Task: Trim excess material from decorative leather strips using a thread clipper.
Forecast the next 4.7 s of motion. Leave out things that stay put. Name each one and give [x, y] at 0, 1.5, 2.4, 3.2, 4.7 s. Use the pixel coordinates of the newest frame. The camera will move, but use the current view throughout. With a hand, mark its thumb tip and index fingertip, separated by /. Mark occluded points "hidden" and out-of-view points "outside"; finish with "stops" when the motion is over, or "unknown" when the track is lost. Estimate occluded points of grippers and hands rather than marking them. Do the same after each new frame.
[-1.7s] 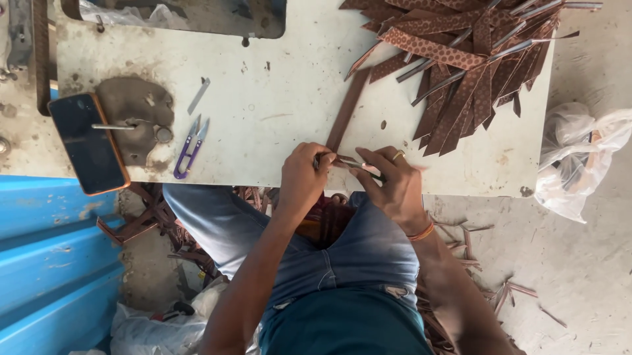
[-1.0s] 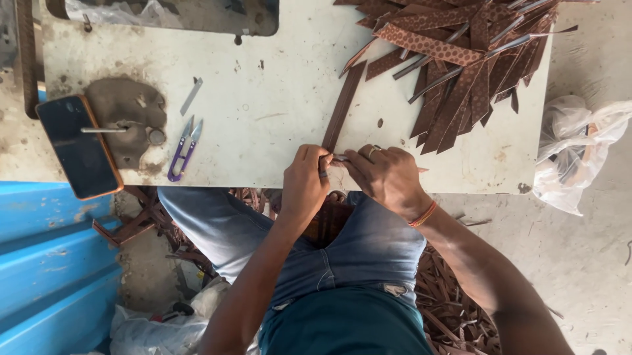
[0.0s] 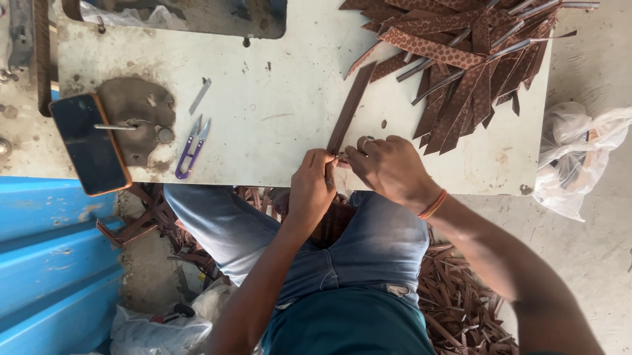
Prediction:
dark green thread clipper: [345, 157] [361, 165] [349, 164] [352, 165] [358, 162]

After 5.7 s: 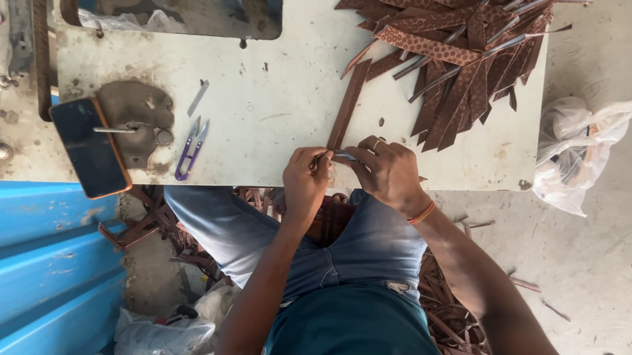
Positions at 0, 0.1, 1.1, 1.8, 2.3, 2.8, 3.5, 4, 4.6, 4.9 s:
dark green thread clipper: [348, 157] [347, 157] [340, 158] [343, 161] [361, 163] [357, 154] [355, 153] [336, 184] [475, 62] [463, 100]
V-shaped brown leather strip: [341, 123] [340, 123] [347, 127] [343, 126] [341, 128] [339, 129] [344, 129] [316, 148] hidden hidden
left hand: [329, 155]/[327, 152] [328, 155]/[326, 151] [327, 159]/[323, 156] [326, 159]/[322, 157] [323, 161]/[320, 159] [317, 160]/[315, 160] [314, 159]/[311, 160] [306, 205]/[309, 208] [310, 203]/[314, 201] [331, 206]/[335, 201]
right hand: [347, 160]/[349, 152] [348, 160]/[350, 153] [340, 162]/[346, 157] [346, 164]/[349, 158] [346, 164]/[354, 148] [347, 162]/[355, 146] [350, 154]/[354, 148] [331, 191]/[333, 171] [471, 66]/[487, 47] [460, 93]/[469, 83]

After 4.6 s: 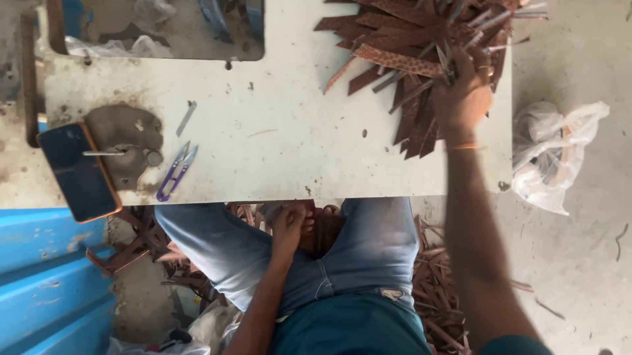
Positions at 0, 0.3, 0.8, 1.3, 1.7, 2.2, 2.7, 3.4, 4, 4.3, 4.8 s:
dark green thread clipper: [447, 67] [437, 103] [374, 193] [341, 174] [353, 167] [324, 165] [358, 167] [328, 163] [330, 166] [324, 162] [324, 163]
V-shaped brown leather strip: hidden [417, 137] [297, 159] [298, 141] [308, 137] [317, 129] [319, 137] stops
left hand: [302, 211]/[305, 208] [321, 211]/[325, 206] [293, 165]/[307, 158] [304, 162]/[293, 148] [306, 171]/[307, 158] [314, 172]/[312, 155] [316, 162]/[313, 161] [312, 162]/[313, 162] [307, 164]/[309, 163] stops
right hand: [445, 71]/[457, 52] [434, 96]/[441, 87] [351, 190]/[350, 179] [341, 176]/[342, 159] [342, 167]/[348, 157] [317, 165]/[324, 144] [338, 172]/[347, 149] [340, 162]/[330, 157] [335, 168]/[335, 164] [333, 164]/[329, 159] [336, 163]/[328, 159]

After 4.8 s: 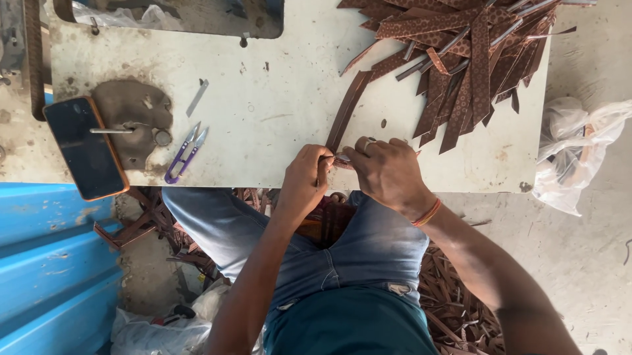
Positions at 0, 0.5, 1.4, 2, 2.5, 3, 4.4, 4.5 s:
left hand: [326, 160]/[327, 156] [325, 157]/[326, 157] [324, 157]/[325, 159] [322, 158]/[324, 159] [313, 158]/[316, 159] [316, 164]/[318, 160] [314, 167]/[314, 156] [319, 163]/[320, 152]
right hand: [355, 158]/[347, 153] [353, 163]/[351, 155] [349, 161]/[346, 153] [347, 162]/[356, 157] [350, 166]/[355, 153] [344, 162]/[341, 155] [347, 164]/[351, 154] [341, 167]/[349, 147]

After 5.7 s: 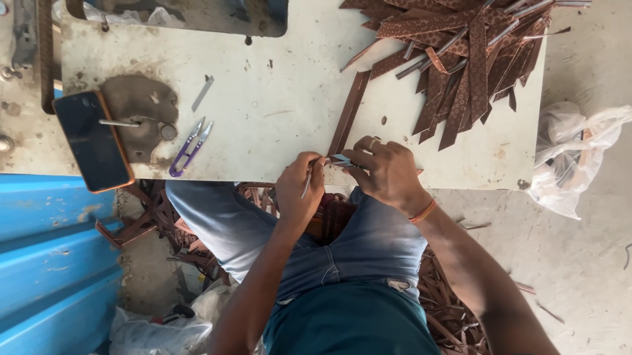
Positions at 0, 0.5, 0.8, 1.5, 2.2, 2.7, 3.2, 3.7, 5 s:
dark green thread clipper: [344, 161] [343, 164] [374, 161] [255, 262] [462, 148] [375, 173] [372, 148] [362, 167] [367, 175]
V-shaped brown leather strip: [342, 132] [343, 133] [342, 140] [214, 268] hidden hidden hidden hidden hidden
V-shaped brown leather strip: hidden hidden hidden hidden [477, 102] [339, 129] [341, 128] [343, 128] [339, 135]
left hand: [323, 160]/[318, 159] [321, 161]/[318, 161] [316, 160]/[314, 160] [314, 208]/[313, 215] [322, 202]/[328, 205] [324, 162]/[320, 152] [343, 160]/[340, 146] [337, 153]/[339, 147] [329, 164]/[329, 162]
right hand: [343, 169]/[345, 157] [343, 170]/[343, 158] [354, 163]/[358, 153] [266, 261]/[245, 242] [449, 124]/[448, 126] [366, 173]/[364, 160] [365, 153]/[375, 149] [360, 169]/[362, 159] [357, 172]/[361, 157]

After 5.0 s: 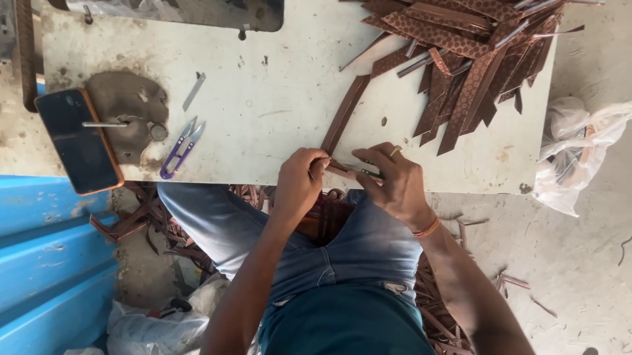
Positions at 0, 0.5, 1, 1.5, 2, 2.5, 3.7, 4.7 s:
dark green thread clipper: [364, 172] [342, 163] [342, 163] [340, 161] [339, 162] [363, 168] [354, 163] [343, 160]
left hand: [325, 160]/[325, 158] [326, 159]/[326, 158] [321, 171]/[323, 162] [319, 177]/[321, 161] [320, 174]/[322, 161] [319, 161]/[319, 162] stops
right hand: [354, 169]/[359, 153] [356, 163]/[348, 159] [355, 165]/[348, 163] [352, 163]/[346, 157] [353, 167]/[343, 158] [345, 168]/[355, 148] [355, 164]/[357, 153] [349, 162]/[349, 158]

